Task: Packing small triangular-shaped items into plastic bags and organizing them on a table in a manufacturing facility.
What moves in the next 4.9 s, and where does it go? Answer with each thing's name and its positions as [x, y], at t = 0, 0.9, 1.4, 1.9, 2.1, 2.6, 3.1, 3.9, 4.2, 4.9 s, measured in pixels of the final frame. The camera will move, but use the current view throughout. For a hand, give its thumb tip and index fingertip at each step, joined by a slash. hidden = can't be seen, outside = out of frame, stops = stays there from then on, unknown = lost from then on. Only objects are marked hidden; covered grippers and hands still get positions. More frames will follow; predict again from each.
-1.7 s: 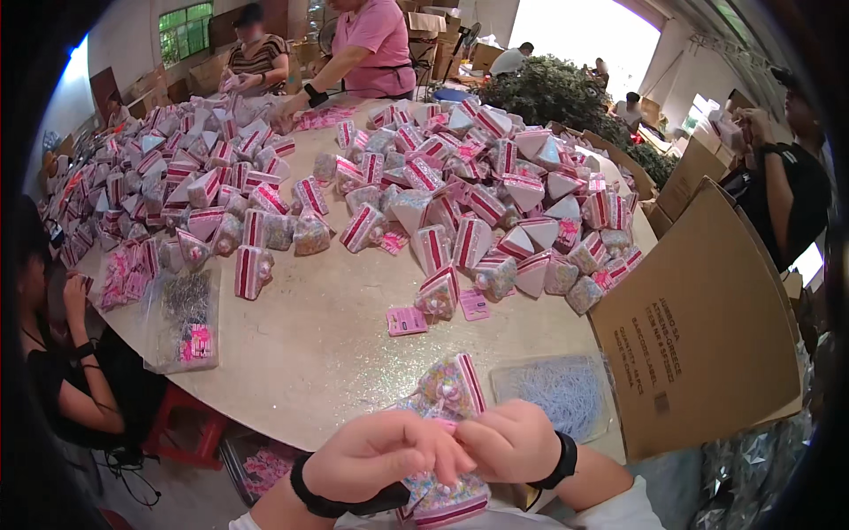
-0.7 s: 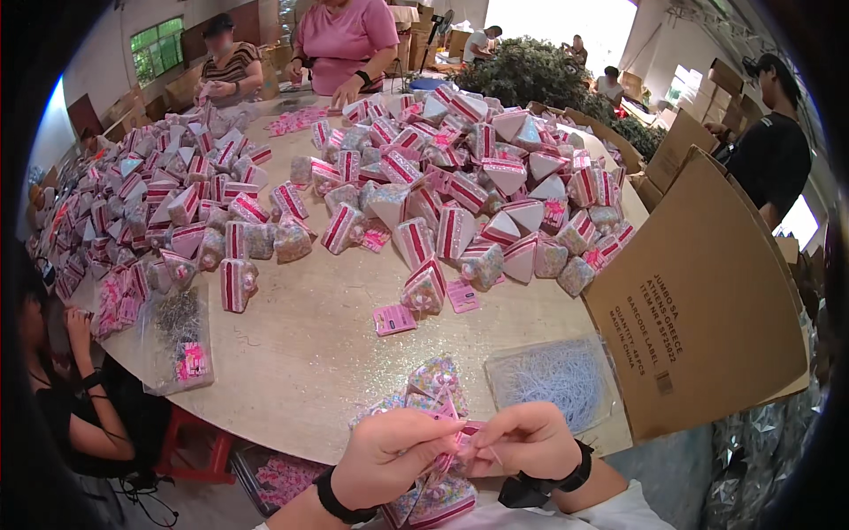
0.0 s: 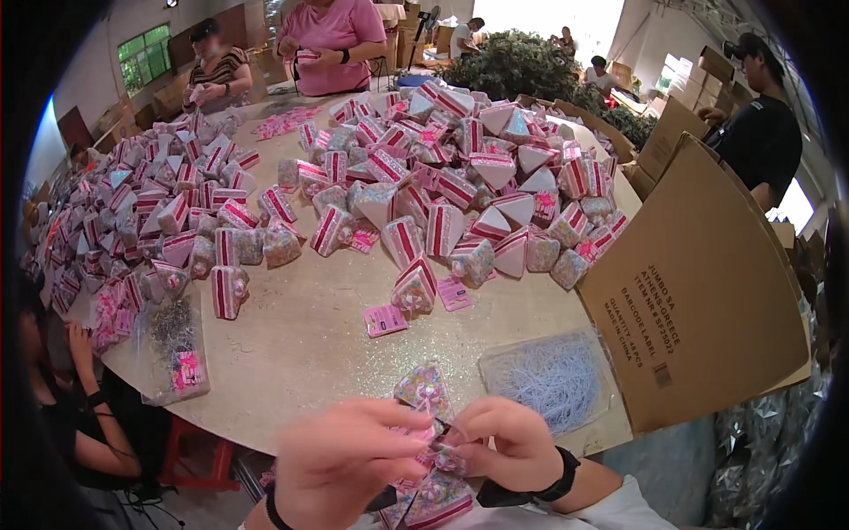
bunch of pink cake-slice ornaments: [431, 453] [430, 450] [427, 447] [430, 448] [430, 448] [431, 446] [430, 446] [434, 446] [424, 448] [418, 387]
left hand: [413, 458]/[418, 438] [425, 459]/[429, 432] [447, 461]/[449, 438] [442, 457]/[430, 437] [444, 456]/[431, 436] [451, 463]/[438, 435] [453, 469]/[452, 412] [401, 458]/[412, 450] [431, 471]/[438, 465] [262, 339]/[323, 252]
right hand: [457, 453]/[458, 440] [448, 465]/[441, 450] [440, 469]/[431, 457] [450, 468]/[459, 447] [456, 469]/[456, 453] [462, 466]/[462, 453] [467, 455]/[467, 449] [628, 345]/[633, 345] [586, 347]/[589, 352] [486, 334]/[488, 328]

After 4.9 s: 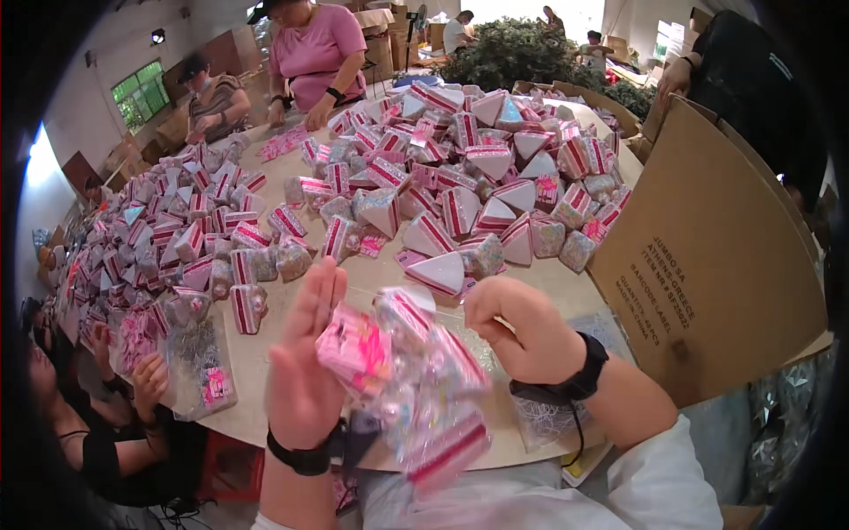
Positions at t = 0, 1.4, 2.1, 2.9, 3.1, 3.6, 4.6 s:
bunch of pink cake-slice ornaments: [414, 382] [408, 379] [406, 389] [335, 434] [329, 470] [345, 475] [704, 123]
left hand: [266, 345]/[320, 266] [401, 397]/[427, 388] [421, 447]/[426, 432] [293, 431]/[279, 450] [268, 423]/[252, 440] [238, 473]/[232, 475] [275, 450]/[278, 446]
right hand: [482, 327]/[482, 321] [444, 492]/[445, 483] [431, 489]/[429, 486] [359, 452]/[343, 414] [317, 454]/[304, 434] [333, 438]/[332, 430] [705, 92]/[702, 103]

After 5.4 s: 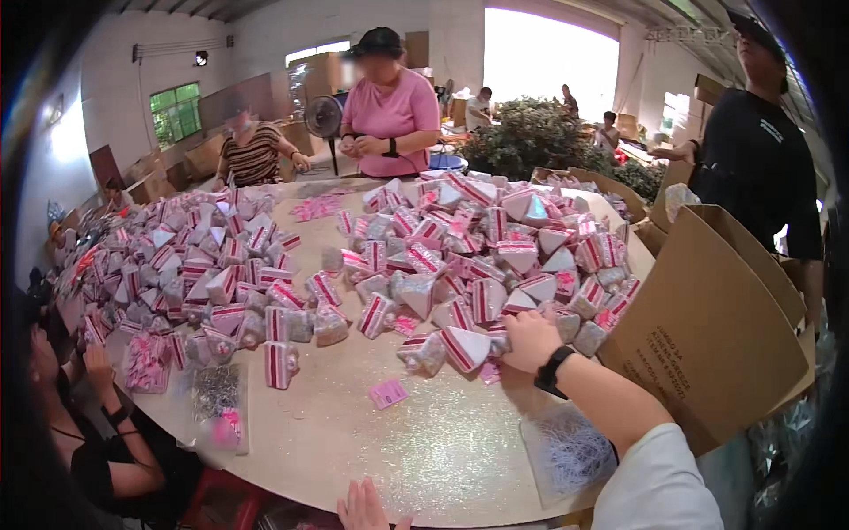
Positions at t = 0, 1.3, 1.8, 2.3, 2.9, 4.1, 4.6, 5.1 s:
bunch of tagged cake-slice ornaments: hidden [384, 508] [361, 495] [388, 479] [416, 480] [382, 512] [373, 485] [390, 500]
glittery pink cake-slice ornament: [422, 352] [422, 352] [383, 417] hidden hidden hidden hidden hidden
glittery pink cake-slice ornament: [464, 348] [464, 348] [464, 348] [464, 348] [464, 348] [423, 478] hidden hidden
glittery pink cake-slice ornament: hidden hidden hidden hidden hidden hidden [540, 372] [492, 394]
left hand: [408, 519]/[373, 486] [346, 504]/[343, 477] [362, 493]/[322, 459] [371, 486]/[355, 464] [414, 508]/[408, 479] [349, 508]/[333, 491] [405, 490]/[370, 449] [379, 500]/[363, 472]
right hand: [506, 355]/[512, 326] [381, 421]/[387, 397] [387, 458]/[390, 451] [417, 513]/[415, 502] [443, 508]/[452, 485] [430, 448]/[431, 434] [379, 484]/[372, 457] [529, 368]/[530, 359]

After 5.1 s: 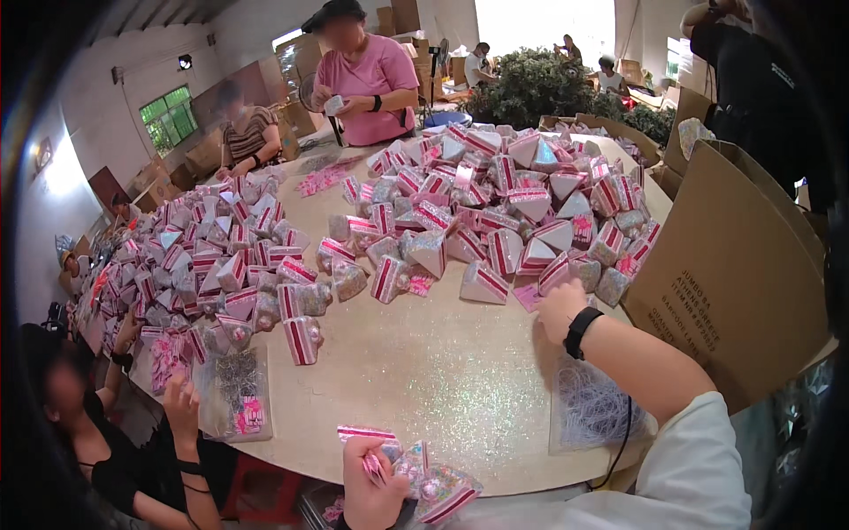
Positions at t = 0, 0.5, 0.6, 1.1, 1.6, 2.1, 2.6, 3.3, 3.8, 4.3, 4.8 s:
bunch of tagged cake-slice ornaments: [411, 472] [424, 460] [415, 445] [408, 443] [445, 465] [431, 459] [430, 458] [427, 452] [435, 465] [427, 455] [427, 456]
glittery pink cake-slice ornament: [509, 352] [440, 383] [394, 384] [386, 395] hidden hidden hidden hidden hidden hidden hidden
left hand: [400, 472]/[382, 444] [400, 441]/[402, 416] [408, 439]/[402, 410] [372, 441]/[371, 410] [414, 483]/[410, 411] [434, 455]/[427, 448] [423, 458]/[407, 436] [394, 458]/[390, 394] [413, 464]/[384, 388] [441, 456]/[445, 435] [445, 459]/[445, 429]
right hand: [550, 320]/[551, 311] [463, 379]/[458, 365] [428, 414]/[423, 397] [422, 426]/[407, 423] [428, 437]/[423, 411] [537, 303]/[537, 301] [529, 301]/[529, 297] [434, 445]/[422, 429] [431, 453]/[420, 433] [436, 454]/[418, 430] [450, 458]/[435, 439]

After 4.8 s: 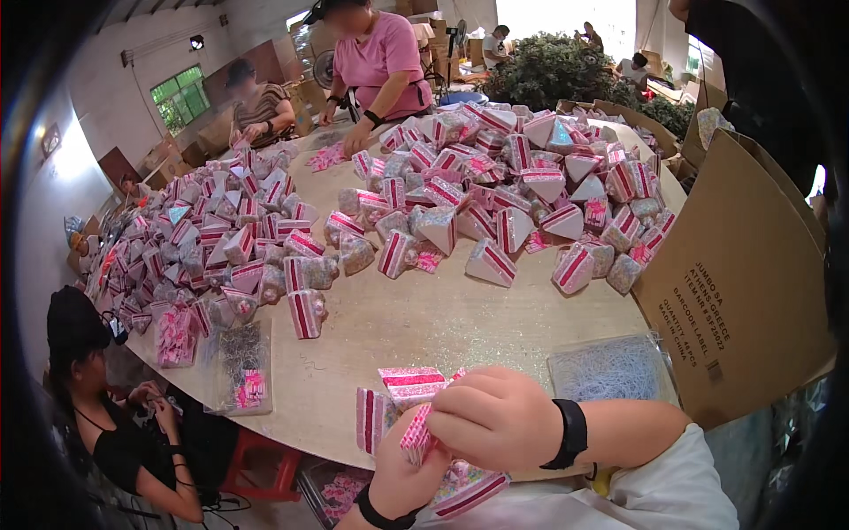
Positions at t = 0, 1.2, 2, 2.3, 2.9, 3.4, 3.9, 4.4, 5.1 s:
bunch of tagged cake-slice ornaments: [424, 437] [420, 443] [397, 447] [392, 450] [385, 454] [378, 416] [429, 416] [415, 434] [433, 440]
glittery pink cake-slice ornament: [490, 262] [490, 262] [462, 299] [458, 304] [467, 300] [469, 403] [519, 500] [536, 488] [538, 504]
left hand: [444, 441]/[445, 410] [444, 439]/[437, 415] [406, 451]/[402, 429] [402, 455]/[398, 435] [388, 453]/[390, 443] [419, 419]/[399, 392] [478, 437]/[467, 411] [418, 439]/[403, 423] [437, 447]/[424, 433]
right hand: [447, 440]/[433, 420] [448, 448]/[436, 432] [487, 321]/[482, 304] [489, 288]/[482, 273] [500, 277]/[500, 272] [448, 359]/[442, 348] [459, 381]/[456, 383] [563, 475]/[552, 455] [542, 504]/[530, 485]

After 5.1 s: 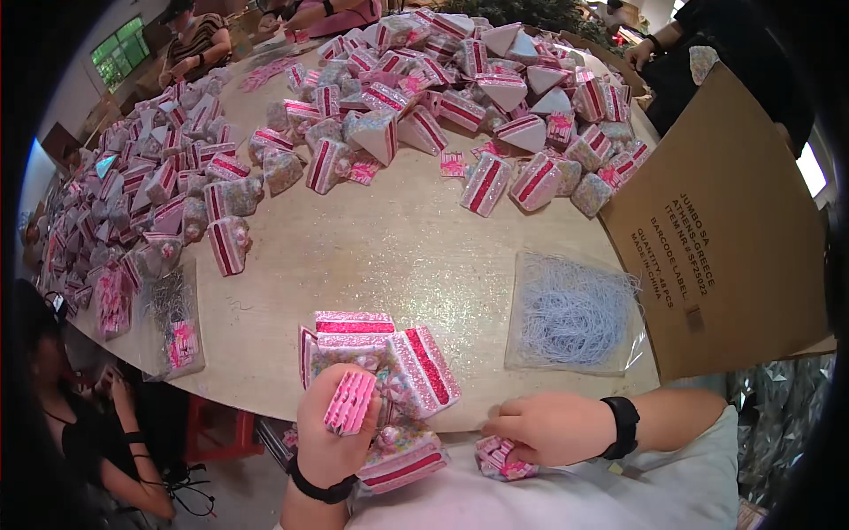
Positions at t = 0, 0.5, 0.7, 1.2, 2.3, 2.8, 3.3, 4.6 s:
bunch of tagged cake-slice ornaments: [375, 391] [425, 403] [407, 405] [425, 409] [424, 404] stops
left hand: [380, 400]/[363, 383] [398, 473]/[428, 375] [445, 469]/[441, 383] [455, 450]/[475, 403] [477, 441]/[469, 377] [479, 444]/[482, 392] [480, 445]/[485, 400] [472, 432]/[485, 392]
right hand: [510, 458]/[494, 435] [457, 433]/[450, 420] [445, 415]/[449, 395] [451, 419]/[435, 398] [465, 419]/[460, 404] [469, 424]/[470, 407] [467, 423]/[465, 398] [483, 426]/[482, 408]

